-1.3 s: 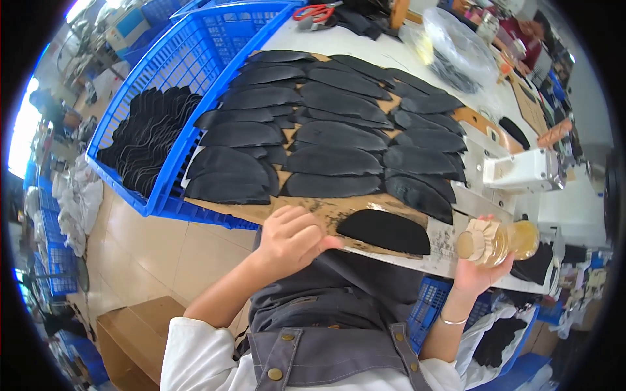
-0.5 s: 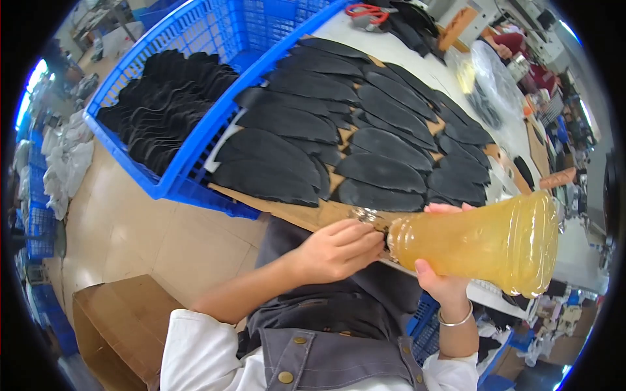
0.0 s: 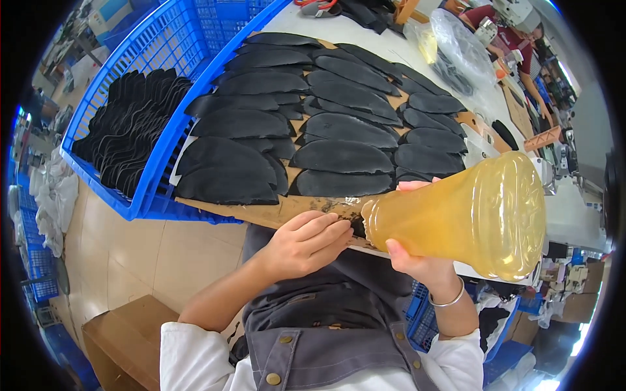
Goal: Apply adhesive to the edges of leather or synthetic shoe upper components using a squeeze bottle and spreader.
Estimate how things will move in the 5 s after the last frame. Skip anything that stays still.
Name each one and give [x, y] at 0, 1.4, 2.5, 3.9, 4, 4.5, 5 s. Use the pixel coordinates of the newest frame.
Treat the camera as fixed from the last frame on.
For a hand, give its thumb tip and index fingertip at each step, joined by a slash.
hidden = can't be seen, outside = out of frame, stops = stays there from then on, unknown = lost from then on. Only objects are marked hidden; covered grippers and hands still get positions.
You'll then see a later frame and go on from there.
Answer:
plastic bottle of yellow glue: [455, 217] [513, 257] [489, 241] stops
black half-oval leather piece: [358, 227] [358, 227] [370, 237] [348, 229] [351, 228] [345, 214] [272, 77]
left hand: [339, 242]/[347, 234] [340, 241]/[348, 231] [415, 257]/[438, 223] [410, 258]/[433, 238] [414, 256]/[435, 233] [397, 225]/[395, 215] [329, 43]/[318, 36]
right hand: [384, 242]/[418, 182] [496, 259]/[510, 231] [503, 251]/[491, 222] unknown

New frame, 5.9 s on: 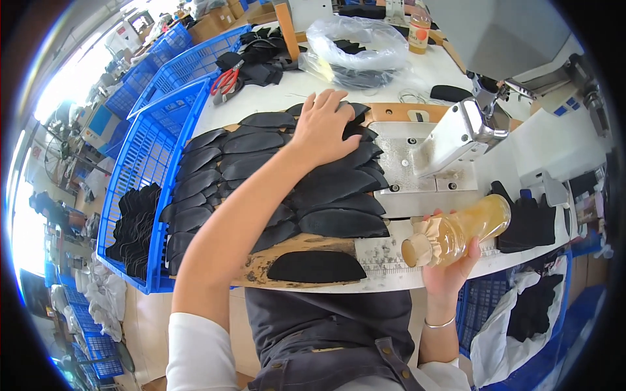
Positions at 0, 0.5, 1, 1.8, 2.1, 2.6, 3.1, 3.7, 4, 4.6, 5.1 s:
plastic bottle of yellow glue: [458, 233] [458, 232] [463, 232] [312, 258] [337, 246] [357, 273] [445, 260] [455, 232] [453, 234] [455, 231] [456, 229]
black half-oval leather piece: [347, 119] [356, 129] [332, 129] stops
black half-oval leather piece: [317, 267] [317, 267] [317, 267] [317, 267] [317, 267] [317, 267] [317, 267] [346, 265] [343, 267] [336, 267] [222, 161]
left hand: [353, 134]/[349, 120] [352, 134]/[347, 114] [289, 239]/[290, 219] [281, 281]/[275, 277] [282, 281]/[276, 279] [278, 280]/[274, 279] [277, 281]/[272, 275] [332, 288]/[337, 252] [331, 286]/[336, 252] [319, 270]/[312, 266] [206, 167]/[202, 169]
right hand: [480, 238]/[456, 210] [480, 239]/[455, 210] [484, 238]/[458, 211] [285, 284]/[270, 238] [304, 273]/[287, 240] [310, 294]/[340, 228] [392, 283]/[409, 242] [470, 240]/[455, 207] [472, 239]/[453, 209] unknown

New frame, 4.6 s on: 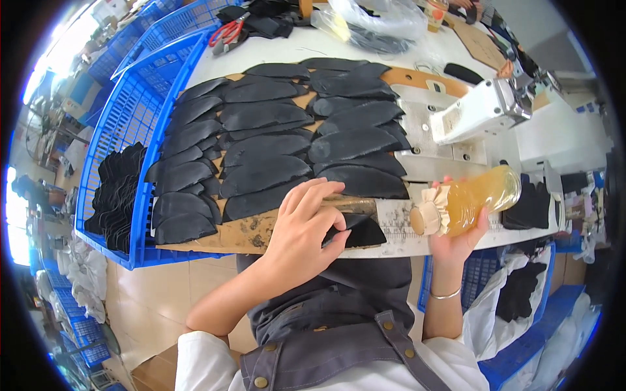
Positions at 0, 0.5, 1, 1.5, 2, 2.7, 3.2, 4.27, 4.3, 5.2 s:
plastic bottle of yellow glue: [469, 200] [469, 198] [466, 200] [467, 200] [466, 200] [474, 202] [389, 216] [479, 232] [473, 240] [507, 216]
black half-oval leather piece: [350, 230] [229, 105] [302, 21] [353, 67] [356, 63] [335, 65] stops
left hand: [338, 232]/[334, 227] [216, 105]/[211, 109] [305, 22]/[301, 24] [357, 76]/[352, 71] [359, 75]/[345, 57] [276, 238]/[263, 237] [279, 251]/[282, 240] [276, 252]/[282, 245] [276, 251]/[282, 245] [287, 254]/[279, 235]

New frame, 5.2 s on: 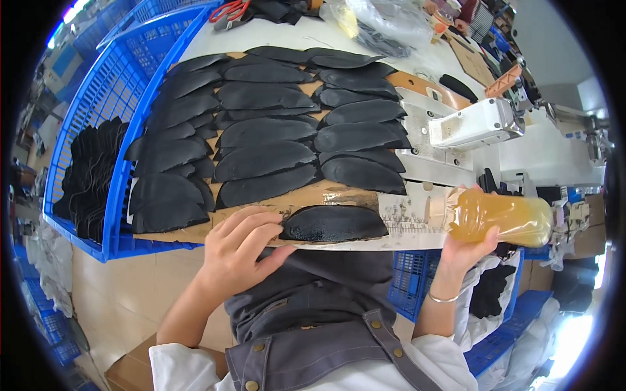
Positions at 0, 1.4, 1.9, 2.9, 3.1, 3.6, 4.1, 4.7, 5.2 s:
plastic bottle of yellow glue: [494, 217] [457, 202] stops
black half-oval leather piece: [334, 224] [333, 224] [317, 199] [272, 37] [276, 56] [284, 55] [286, 57] [288, 57] [279, 56]
left hand: [287, 247]/[282, 227] [374, 238]/[375, 223] [331, 202]/[317, 197] [272, 37]/[262, 39] [282, 62]/[274, 57] [275, 61]/[276, 52] [281, 64]/[287, 51] [282, 69]/[290, 62] [280, 67]/[285, 54]
right hand: [490, 224]/[489, 191] [476, 210]/[455, 181] stops

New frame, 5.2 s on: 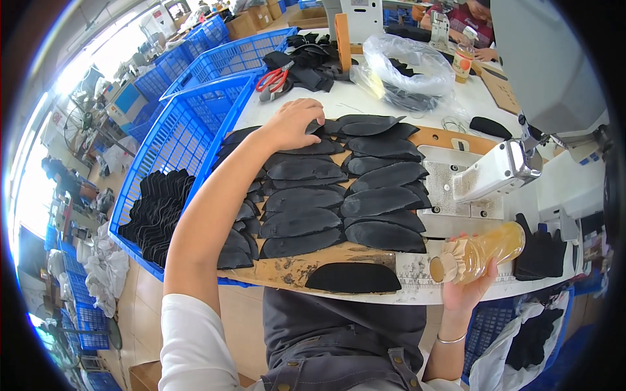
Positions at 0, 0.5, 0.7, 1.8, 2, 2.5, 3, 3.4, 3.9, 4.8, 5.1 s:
plastic bottle of yellow glue: [477, 252] [480, 254] [484, 256] [410, 270] [461, 269] [393, 297] [504, 268] [485, 260] [484, 260] [447, 272] [446, 273]
black half-oval leather piece: [353, 278] [353, 278] [353, 278] [353, 278] [353, 278] [353, 278] [353, 278] [377, 277] [378, 277] [349, 274] [325, 268]
left hand: [314, 138]/[318, 126] [298, 154]/[286, 154] [307, 278]/[300, 272] [315, 292]/[311, 289] [315, 291]/[310, 289] [313, 293]/[309, 288] [327, 303]/[319, 280] [366, 297]/[375, 261] [364, 295]/[377, 274] [378, 286]/[376, 274] [340, 265]/[328, 261]
right hand: [497, 259]/[480, 233] [500, 259]/[482, 234] [502, 260]/[484, 233] [363, 289]/[372, 246] [415, 290]/[439, 252] [341, 305]/[350, 259] [519, 280]/[511, 244] [505, 265]/[487, 236] [504, 266]/[485, 236] [472, 285]/[438, 249] [472, 283]/[440, 247]

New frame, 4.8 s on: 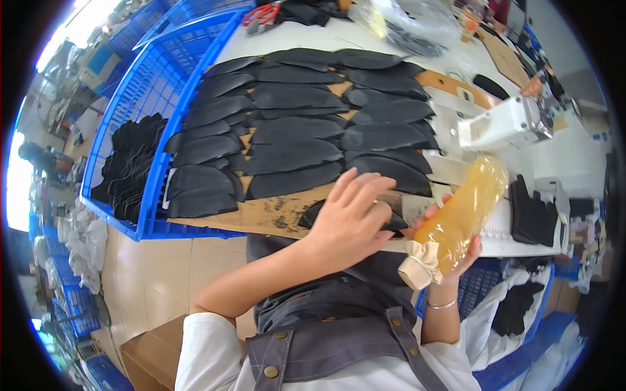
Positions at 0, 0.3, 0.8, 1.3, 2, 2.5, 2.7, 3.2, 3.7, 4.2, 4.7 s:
plastic bottle of yellow glue: [457, 222] [455, 223] [456, 222] [455, 221] [456, 218] [410, 212] [382, 204] [452, 211] [398, 218] [510, 242] [488, 218]
black half-oval leather piece: [352, 217] [330, 208] [190, 47] [237, 64] [220, 75] stops
left hand: [384, 233]/[384, 218] [347, 205]/[334, 199] [205, 44]/[197, 46] [240, 74]/[226, 66] [229, 61]/[216, 72] [301, 237]/[304, 226] [302, 238]/[305, 228] [301, 238]/[304, 230] [304, 239]/[303, 231] [310, 241]/[301, 231] [315, 234]/[296, 228]
right hand: [484, 239]/[447, 196] [483, 236]/[448, 194] [482, 234]/[449, 195] [483, 228]/[446, 193] [484, 229]/[447, 194] [352, 246]/[396, 159] [322, 240]/[330, 172] [394, 236]/[415, 186] [341, 247]/[375, 175] [464, 246]/[502, 205] [462, 231]/[495, 180]

